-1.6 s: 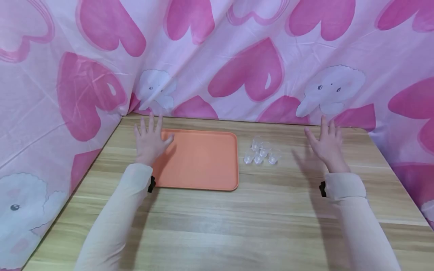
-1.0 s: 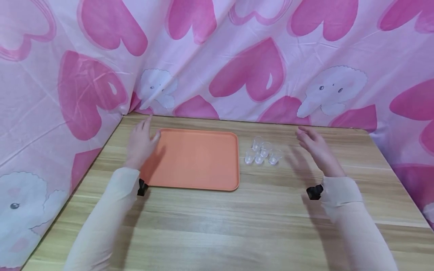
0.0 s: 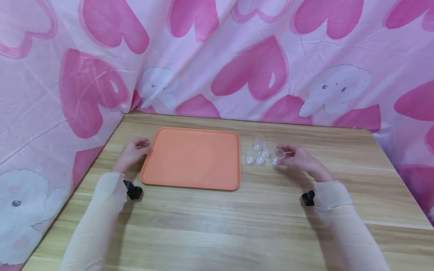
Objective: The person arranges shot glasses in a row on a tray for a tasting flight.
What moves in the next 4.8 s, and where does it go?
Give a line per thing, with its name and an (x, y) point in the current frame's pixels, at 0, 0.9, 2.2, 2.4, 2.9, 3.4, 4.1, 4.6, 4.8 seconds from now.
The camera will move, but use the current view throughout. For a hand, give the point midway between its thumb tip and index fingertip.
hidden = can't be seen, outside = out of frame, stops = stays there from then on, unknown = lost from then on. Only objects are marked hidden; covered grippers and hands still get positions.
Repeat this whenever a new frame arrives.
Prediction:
clear shot glass: (277, 157) (279, 155) (219, 130) (205, 130) (182, 138) (171, 148) (165, 154) stops
right hand: (279, 155) (284, 151) (217, 126) (203, 127) (178, 136) (167, 146) (161, 152) (160, 151) (166, 151)

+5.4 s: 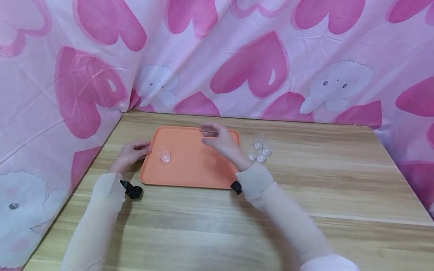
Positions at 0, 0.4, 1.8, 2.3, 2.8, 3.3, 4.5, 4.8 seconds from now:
clear shot glass: (268, 149) (268, 149) (268, 149) (268, 147) (268, 147) (273, 146) (240, 118) (218, 123)
right hand: (200, 133) (248, 129) (277, 145) (273, 145) (272, 146) (276, 142) (241, 113) (217, 119)

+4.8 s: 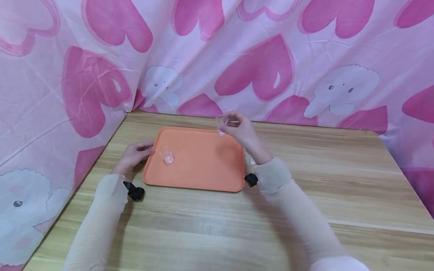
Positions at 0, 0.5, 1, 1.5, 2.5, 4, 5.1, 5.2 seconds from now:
clear shot glass: (222, 126) (191, 143) (181, 154) (178, 155) stops
right hand: (222, 121) (191, 140) (179, 151) (177, 153) (179, 154) (267, 137) (270, 155) (270, 156)

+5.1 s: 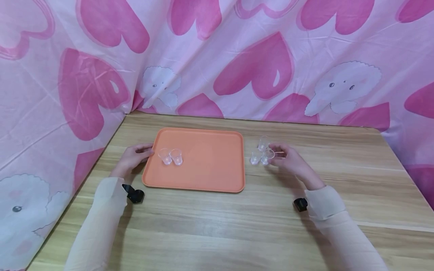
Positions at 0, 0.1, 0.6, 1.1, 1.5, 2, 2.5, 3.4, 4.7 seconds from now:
clear shot glass: (267, 157) (267, 157) (267, 157) (272, 154) (279, 144) (266, 134) (239, 136) (196, 149) (188, 157)
right hand: (271, 154) (271, 155) (269, 155) (276, 151) (281, 138) (268, 129) (238, 131) (194, 147) (186, 156)

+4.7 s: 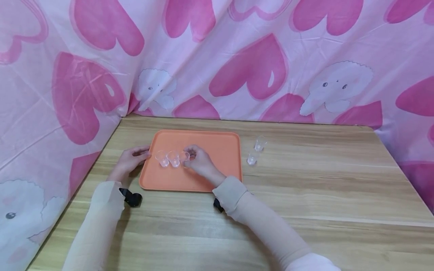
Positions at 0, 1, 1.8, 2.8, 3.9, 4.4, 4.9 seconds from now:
clear shot glass: (252, 158) (252, 158) (252, 158) (253, 157) (251, 153) (235, 139) (210, 141)
right hand: (183, 158) (226, 140) (255, 147) (255, 154) (252, 148) (235, 135) (209, 138)

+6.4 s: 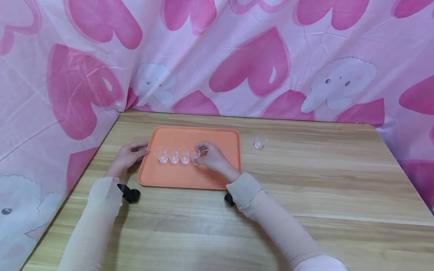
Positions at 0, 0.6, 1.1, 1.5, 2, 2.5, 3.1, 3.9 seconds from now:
right hand: (193, 155) (197, 155) (217, 139) (241, 126) (265, 123) (269, 131) (265, 138) (261, 138)

